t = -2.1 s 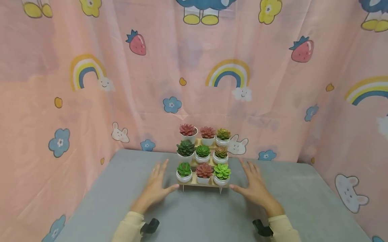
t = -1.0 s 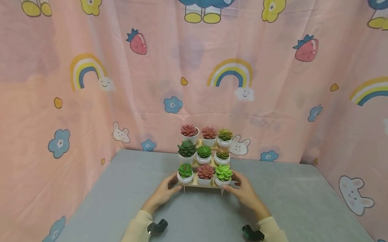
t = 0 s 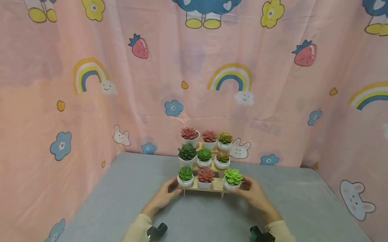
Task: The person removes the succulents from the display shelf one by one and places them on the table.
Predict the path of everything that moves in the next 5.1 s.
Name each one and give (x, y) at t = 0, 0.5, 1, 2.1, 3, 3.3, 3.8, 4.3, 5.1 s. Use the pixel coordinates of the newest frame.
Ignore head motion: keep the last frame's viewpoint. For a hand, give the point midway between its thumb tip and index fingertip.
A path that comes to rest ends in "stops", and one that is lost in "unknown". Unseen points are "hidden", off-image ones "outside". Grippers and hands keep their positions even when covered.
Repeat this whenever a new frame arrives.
lime green succulent in round white pot: (233, 179) (243, 175) (249, 175) (245, 182) stops
right hand: (238, 180) (248, 175) (253, 175) (250, 183) (250, 184) (253, 181) (253, 173) (239, 174) (220, 179)

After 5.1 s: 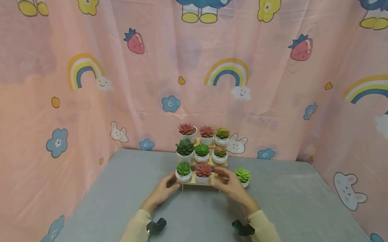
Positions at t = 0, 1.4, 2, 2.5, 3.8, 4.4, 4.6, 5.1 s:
red succulent in angular white pot: (203, 172) (203, 173) (205, 175) (213, 178) (248, 168) (259, 169) (260, 170) (264, 175)
right hand: (217, 174) (210, 173) (212, 176) (220, 177) (254, 167) (265, 169) (267, 170) (270, 175)

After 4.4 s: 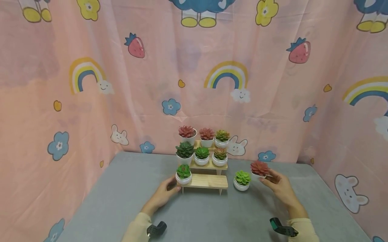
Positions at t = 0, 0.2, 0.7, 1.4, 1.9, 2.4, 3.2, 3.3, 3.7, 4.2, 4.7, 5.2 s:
red succulent in angular white pot: (259, 171) (261, 172) (264, 177) (261, 182) stops
right hand: (265, 171) (267, 172) (271, 178) (268, 182) (269, 182) (272, 180) (261, 167) (258, 167) (242, 169) (219, 175) (207, 176) (201, 174)

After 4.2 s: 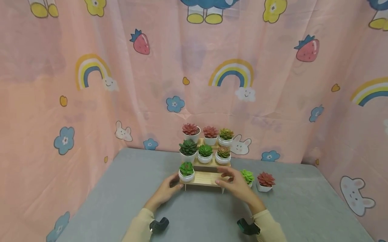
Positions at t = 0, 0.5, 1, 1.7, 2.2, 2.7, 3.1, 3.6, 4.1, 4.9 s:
green succulent in round white pot: (186, 171) (186, 171) (186, 171) (186, 171) (187, 172) (187, 173) (192, 173) (203, 177) (215, 176) (230, 174)
right hand: (222, 174) (209, 174) (204, 172) (196, 171) (192, 170) (192, 171) (198, 172) (208, 175) (221, 175) (236, 172)

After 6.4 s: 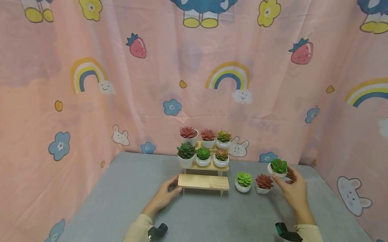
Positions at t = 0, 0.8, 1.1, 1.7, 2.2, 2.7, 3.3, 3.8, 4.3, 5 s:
green succulent in round white pot: (278, 169) (283, 175) (283, 178) (285, 182) (283, 185) stops
right hand: (283, 168) (289, 175) (289, 178) (291, 183) (289, 185) (290, 186) (295, 180) (296, 171) (280, 167) (250, 173)

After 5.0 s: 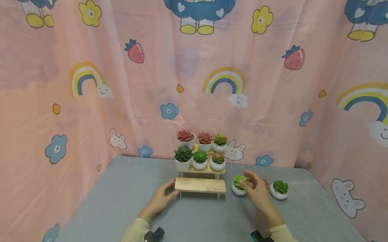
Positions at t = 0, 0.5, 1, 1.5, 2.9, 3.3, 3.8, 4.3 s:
orange-brown succulent in round white pot: (218, 161) (218, 161) (218, 161) (218, 161) (237, 181) (242, 186) (246, 189) (247, 193)
right hand: (246, 175) (235, 178) (230, 176) (226, 161) (240, 177) (244, 185) (249, 188) (250, 193)

